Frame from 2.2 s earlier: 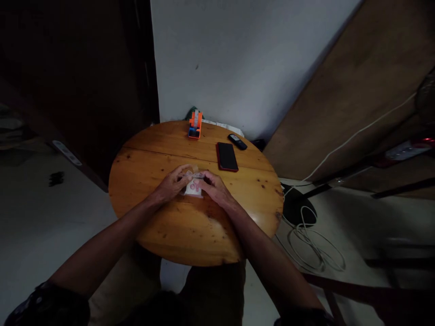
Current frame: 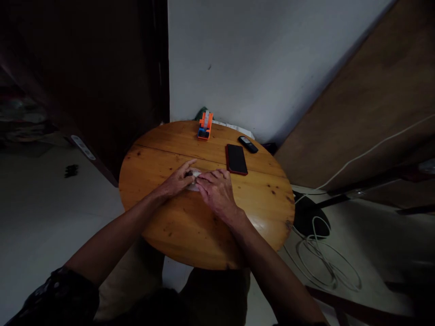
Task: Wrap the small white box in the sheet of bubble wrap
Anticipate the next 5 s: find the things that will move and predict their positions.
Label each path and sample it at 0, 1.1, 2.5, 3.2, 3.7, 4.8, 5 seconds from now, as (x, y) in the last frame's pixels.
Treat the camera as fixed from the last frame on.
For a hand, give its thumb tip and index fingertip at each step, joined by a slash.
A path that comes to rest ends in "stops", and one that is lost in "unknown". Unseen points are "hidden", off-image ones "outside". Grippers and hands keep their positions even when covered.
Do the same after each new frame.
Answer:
right hand: (197, 183)/(193, 182) (211, 174)/(203, 175) (207, 178)/(202, 171) (206, 171)/(206, 161) (201, 164)/(199, 160) (201, 199)/(191, 182) (207, 193)/(196, 177)

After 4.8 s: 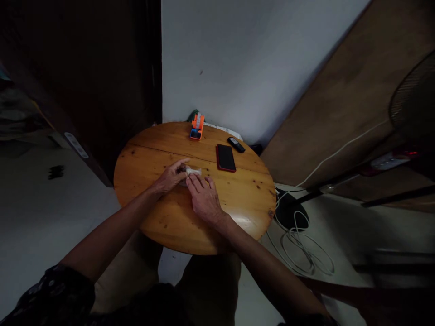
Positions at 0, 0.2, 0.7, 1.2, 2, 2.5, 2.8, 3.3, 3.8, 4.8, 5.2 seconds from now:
left hand: (189, 174)/(191, 160) (189, 175)/(192, 161) (189, 175)/(192, 163) (190, 175)/(192, 163) (190, 175)/(191, 163) (187, 173)/(186, 160) (188, 174)/(185, 159) (189, 175)/(189, 161) (186, 173)/(185, 159) (193, 182)/(193, 161) (192, 181)/(189, 159)
right hand: (195, 193)/(185, 179) (200, 188)/(190, 173) (201, 190)/(187, 180) (203, 176)/(194, 171) (200, 183)/(193, 176) (206, 179)/(201, 172) (196, 183)/(194, 170) (193, 183)/(190, 172) (192, 184)/(192, 172) (207, 152)/(203, 156) (197, 169)/(198, 160)

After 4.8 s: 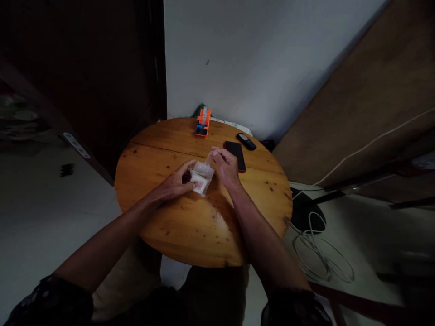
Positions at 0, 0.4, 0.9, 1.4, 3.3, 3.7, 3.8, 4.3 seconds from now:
small white box with red logo: (198, 184) (198, 183) (201, 184) (197, 176) (192, 177) stops
sheet of bubble wrap: (201, 178) (198, 177) (204, 174) (199, 179) (197, 171) (194, 166) stops
left hand: (198, 185)/(197, 161) (196, 184)/(194, 159) (198, 187)/(201, 165) (191, 178)/(195, 164) (188, 160)/(189, 158) (179, 154)/(181, 156) (179, 155)/(181, 156) (177, 147)/(179, 146)
right hand: (212, 151)/(209, 155) (201, 171)/(203, 160) (211, 157)/(213, 152) (202, 163)/(208, 166) (217, 168)/(218, 157) (219, 169)/(219, 159) (219, 170)/(219, 159) (220, 164)/(218, 155)

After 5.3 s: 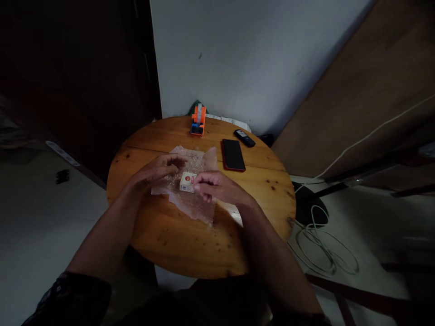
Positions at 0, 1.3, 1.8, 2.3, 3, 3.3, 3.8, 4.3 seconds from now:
small white box with red logo: (188, 182) (203, 176) (246, 187) stops
left hand: (179, 172)/(188, 163) (196, 188)/(206, 164) (208, 209)/(213, 180) unknown
right hand: (194, 188)/(195, 191) (202, 184)/(201, 175) (246, 190)/(247, 182) (181, 172)/(179, 174) (210, 163)/(210, 162) stops

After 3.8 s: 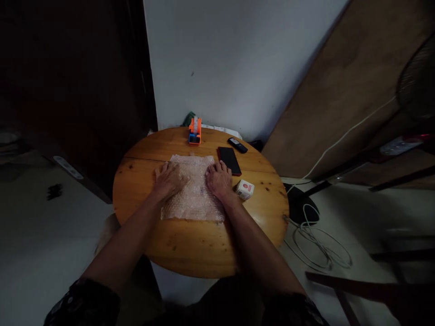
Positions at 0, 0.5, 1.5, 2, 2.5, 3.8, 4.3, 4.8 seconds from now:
small white box with red logo: (245, 190) (245, 190) (245, 190) (245, 190) (245, 190) (209, 177) (207, 174) (193, 183)
left hand: (187, 176)/(181, 168) (186, 173)/(184, 164) (182, 172)/(176, 160) (187, 182)/(189, 173) (206, 203)/(203, 179) (208, 205)/(205, 181) (191, 190)/(196, 183) (181, 188)/(189, 178)
right hand: (208, 172)/(209, 168) (208, 171)/(209, 167) (206, 171)/(208, 164) (205, 171)/(209, 165) (208, 170)/(209, 166) (208, 185)/(209, 177) (205, 177)/(205, 174) (195, 192)/(194, 175)

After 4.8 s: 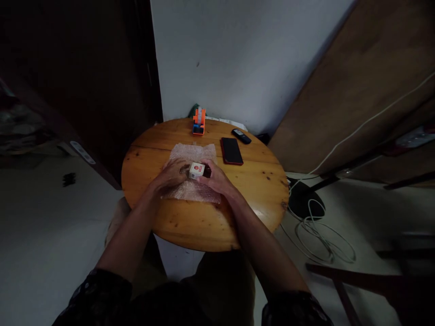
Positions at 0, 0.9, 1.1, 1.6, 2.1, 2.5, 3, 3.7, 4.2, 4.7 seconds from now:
sheet of bubble wrap: (192, 174) (192, 174) (192, 174) (192, 174) (192, 173) (193, 172) (193, 170) (195, 163) (195, 163) (194, 167)
left hand: (185, 175)/(192, 167) (183, 176)/(191, 167) (183, 176)/(191, 166) (180, 171)/(185, 158) (181, 197)/(186, 193) (183, 194)/(186, 198) (183, 192)/(186, 195) (189, 170)/(188, 171) (191, 167)/(191, 167) (192, 171)/(191, 172)
right hand: (198, 179)/(197, 163) (197, 179)/(194, 163) (196, 179)/(193, 163) (197, 179)/(194, 160) (198, 176)/(196, 163) (197, 177)/(194, 163) (198, 176)/(195, 164) (211, 159)/(203, 160) (205, 165)/(209, 168) (204, 168)/(207, 171)

